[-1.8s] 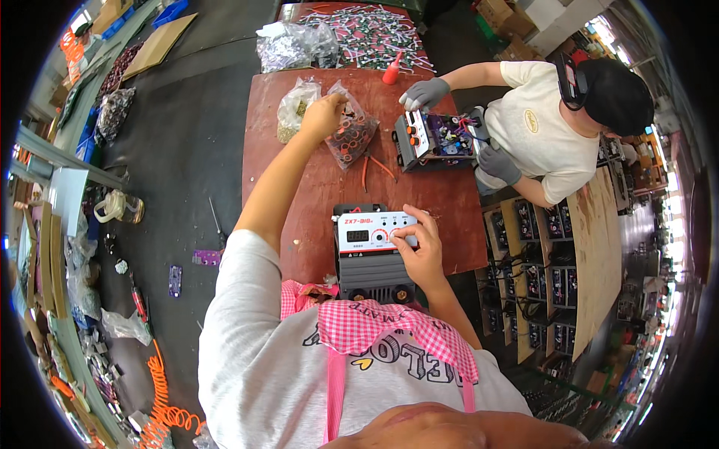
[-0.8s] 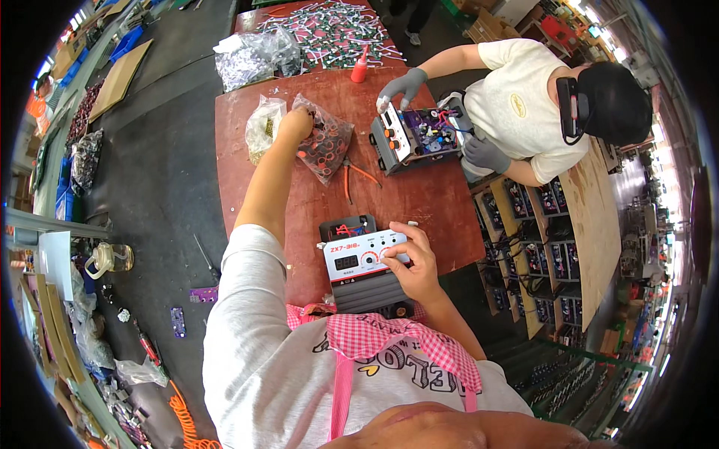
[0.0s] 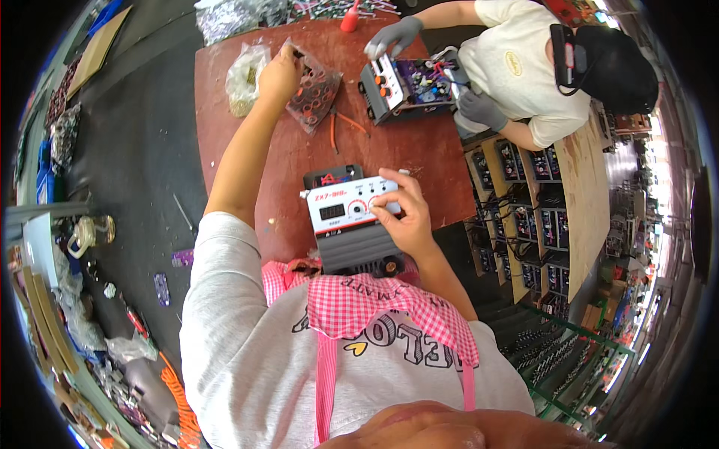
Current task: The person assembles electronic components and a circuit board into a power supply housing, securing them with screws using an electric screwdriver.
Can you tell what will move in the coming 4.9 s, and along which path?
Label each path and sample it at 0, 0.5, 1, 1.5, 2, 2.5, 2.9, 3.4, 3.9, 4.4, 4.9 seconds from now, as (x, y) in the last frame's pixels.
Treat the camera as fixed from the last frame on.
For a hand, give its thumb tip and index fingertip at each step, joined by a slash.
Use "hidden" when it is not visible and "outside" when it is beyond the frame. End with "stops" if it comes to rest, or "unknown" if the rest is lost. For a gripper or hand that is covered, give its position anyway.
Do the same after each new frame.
grey welding machine with white control panel: (356, 222) (353, 232) (363, 240) (360, 237) (359, 238) (358, 240) (357, 239) (355, 235) (356, 233) (355, 232) hidden
orange and black control knob: hidden (302, 180) (378, 244) (380, 200) (363, 200) (361, 204) (359, 205) (358, 203) (353, 206) stops
left hand: (296, 62)/(289, 58) (297, 190)/(302, 176) (373, 248)/(375, 238) (320, 200)/(318, 198) (324, 199)/(319, 197) (324, 199)/(320, 197) (326, 199)/(319, 199) (324, 201)/(319, 198) (319, 203)/(314, 203) (316, 201)/(314, 203) unknown
right hand: (373, 211)/(381, 204) (353, 214)/(358, 206) (379, 251)/(378, 233) (377, 210)/(372, 196) (366, 207)/(358, 193) (363, 211)/(359, 200) (362, 210)/(358, 201) (360, 212)/(359, 203) (356, 214)/(357, 205) (353, 212)/(352, 203) (351, 213)/(352, 203)

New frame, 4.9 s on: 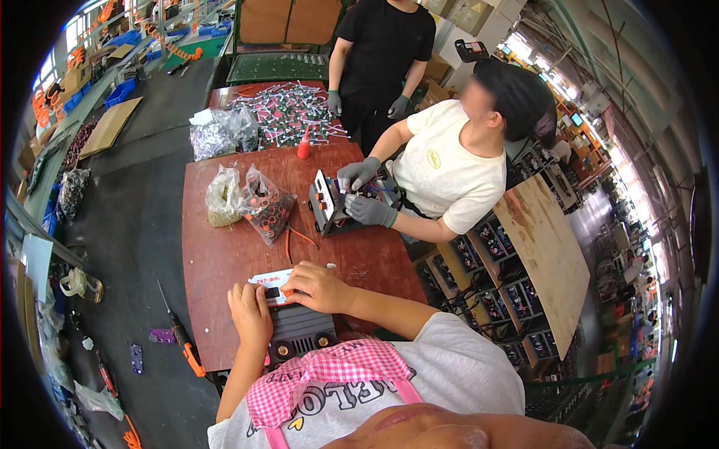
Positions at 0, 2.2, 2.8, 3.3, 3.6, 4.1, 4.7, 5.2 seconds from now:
orange and black control knob: hidden (332, 272) (323, 285) (320, 292) (317, 288) (314, 290) (328, 276) (312, 283)
right hand: (290, 301)/(289, 291) (344, 268)/(333, 261) (331, 280)/(322, 277) (320, 293)/(310, 288) (314, 296)/(306, 286) (311, 298)/(303, 287) (325, 287)/(322, 272) (314, 289)/(308, 277)

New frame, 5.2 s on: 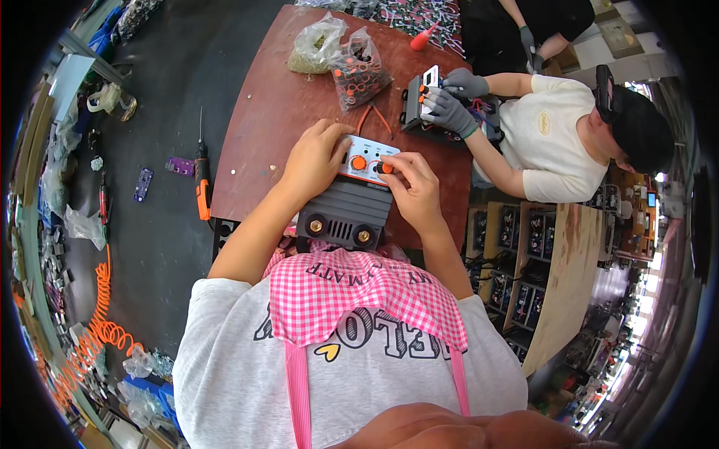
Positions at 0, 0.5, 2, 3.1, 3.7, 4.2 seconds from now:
right hand: (384, 175)/(386, 160) (382, 175)/(381, 159) (380, 177)/(376, 159) (382, 178)/(380, 154) (372, 184)/(370, 163) (389, 183)/(370, 165)

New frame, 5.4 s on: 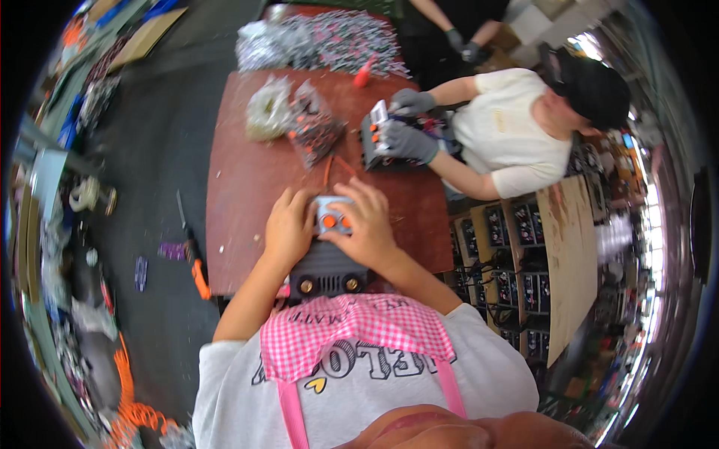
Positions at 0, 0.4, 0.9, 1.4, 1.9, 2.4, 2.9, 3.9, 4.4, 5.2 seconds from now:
grey welding machine with white control panel: (329, 249) (335, 251) (335, 253) (349, 251) (353, 247) (367, 253) (387, 222) (408, 219) stops
orange and black control knob: (329, 221) (329, 221) (329, 221) (329, 221) (358, 226) (366, 238) hidden hidden hidden hidden
orange and black control knob: (346, 222) (350, 225) (356, 228) (361, 231) (370, 236) (375, 249) hidden hidden hidden hidden
left hand: (313, 206)/(314, 195) (311, 204)/(312, 194) (308, 203)/(310, 193) (336, 203)/(323, 203) (370, 204)/(362, 199) (381, 208)/(377, 208) (347, 195)/(350, 191) (348, 226)/(345, 216) (320, 237)/(320, 234) (349, 264)/(346, 273)
right hand: (326, 237)/(333, 207) (327, 230)/(328, 214) (325, 230)/(322, 206) (404, 203)/(398, 192) (398, 216)/(389, 213) (400, 214)/(393, 213) (436, 241)/(436, 233) (464, 228)/(454, 226) (463, 268)/(466, 268) (386, 378)/(385, 379)

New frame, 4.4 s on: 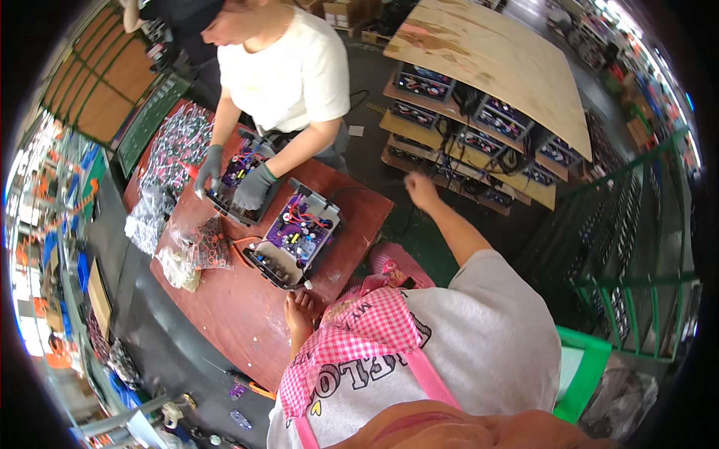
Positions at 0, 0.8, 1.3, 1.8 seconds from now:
left hand: (287, 295)/(290, 290) (316, 294)/(325, 298) (429, 196)/(435, 197) (400, 99)/(403, 101)
right hand: (408, 186)/(412, 183) (465, 317)/(468, 317) (474, 213)/(471, 210) (552, 129)/(548, 127)

